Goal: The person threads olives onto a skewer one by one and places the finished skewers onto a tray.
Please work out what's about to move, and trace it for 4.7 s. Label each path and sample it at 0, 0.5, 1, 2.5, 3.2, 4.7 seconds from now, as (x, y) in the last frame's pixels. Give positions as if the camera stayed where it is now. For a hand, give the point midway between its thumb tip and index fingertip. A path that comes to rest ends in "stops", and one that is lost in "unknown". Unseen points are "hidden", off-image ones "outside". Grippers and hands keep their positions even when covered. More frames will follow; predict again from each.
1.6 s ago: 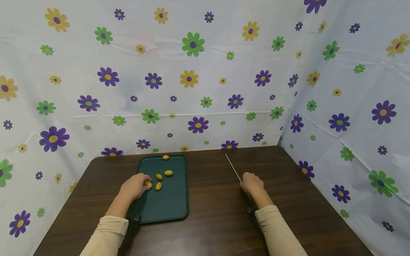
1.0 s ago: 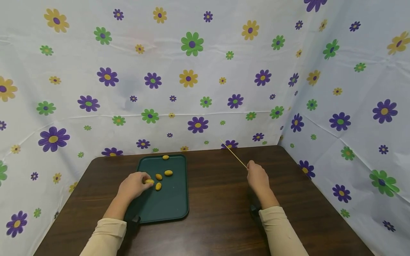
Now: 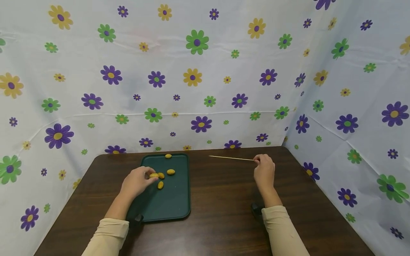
wooden skewer: (234, 158) (230, 158) (228, 158) (224, 160) (221, 160) (214, 161)
yellow-green olive: (154, 176) (156, 174) (158, 172) (165, 167) (169, 166) (174, 167)
left hand: (154, 179) (156, 177) (158, 175) (166, 170) (169, 169) (174, 170)
right hand: (256, 161) (254, 160) (251, 160) (247, 160) (244, 160) (237, 162)

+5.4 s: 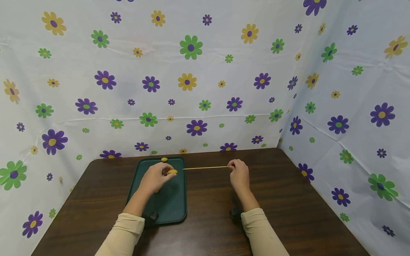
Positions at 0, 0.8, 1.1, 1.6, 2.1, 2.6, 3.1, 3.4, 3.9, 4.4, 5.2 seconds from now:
wooden skewer: (207, 168) (204, 170) (203, 170) (203, 171) (202, 171) (203, 171) (201, 171) (200, 172) (199, 172) (198, 174) (196, 175)
right hand: (230, 167) (227, 169) (226, 169) (226, 170) (226, 170) (226, 170) (225, 171) (224, 171) (222, 172) (222, 174) (219, 174)

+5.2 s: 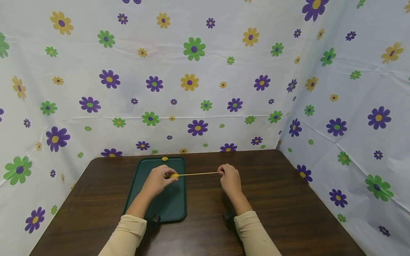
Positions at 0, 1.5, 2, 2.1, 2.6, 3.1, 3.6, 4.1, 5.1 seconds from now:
wooden skewer: (196, 174) (190, 175) (189, 175) (189, 175) (188, 177) (188, 177) stops
right hand: (219, 173) (214, 175) (213, 175) (213, 176) (212, 177) stops

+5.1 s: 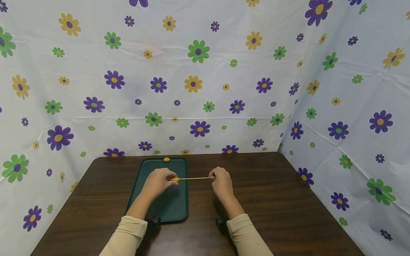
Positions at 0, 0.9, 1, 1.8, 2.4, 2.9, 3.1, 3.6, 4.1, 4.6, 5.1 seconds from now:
wooden skewer: (187, 178) (186, 180) (186, 179) (184, 181) (183, 181) (183, 181) (183, 181) (182, 181) (182, 182) stops
right hand: (211, 179) (210, 181) (210, 181) (208, 182) (208, 183) (208, 183) (208, 183) (207, 183) (206, 184) stops

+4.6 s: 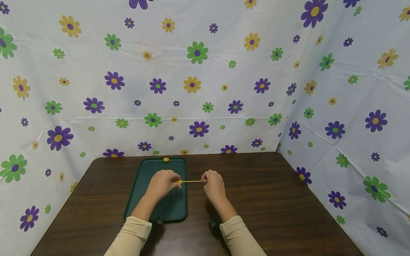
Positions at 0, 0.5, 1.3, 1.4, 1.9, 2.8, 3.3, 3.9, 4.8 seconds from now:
wooden skewer: (179, 181) (178, 181) (175, 183) (175, 182) (174, 183) (172, 183) (171, 184) (171, 185) (168, 185)
right hand: (204, 183) (203, 183) (200, 184) (200, 184) (199, 184) (196, 184) (196, 186) (195, 186) (192, 187)

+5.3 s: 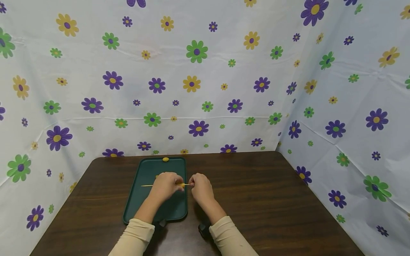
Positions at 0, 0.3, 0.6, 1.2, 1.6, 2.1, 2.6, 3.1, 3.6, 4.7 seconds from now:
wooden skewer: (167, 185) (166, 186) (164, 185) (172, 184) (192, 174) (197, 174) (197, 173) (196, 172) (192, 175) (190, 184)
yellow-green olive: (181, 185) (182, 186) (181, 186) (186, 184) (203, 177) (207, 176) (207, 176) (206, 176) (204, 178) (201, 185)
left hand: (182, 189) (183, 190) (182, 190) (182, 185) (163, 176) (157, 189) (156, 191) (157, 191) (158, 187) (161, 188)
right hand: (191, 187) (190, 188) (189, 187) (198, 183) (216, 178) (219, 179) (219, 178) (219, 178) (216, 179) (213, 183)

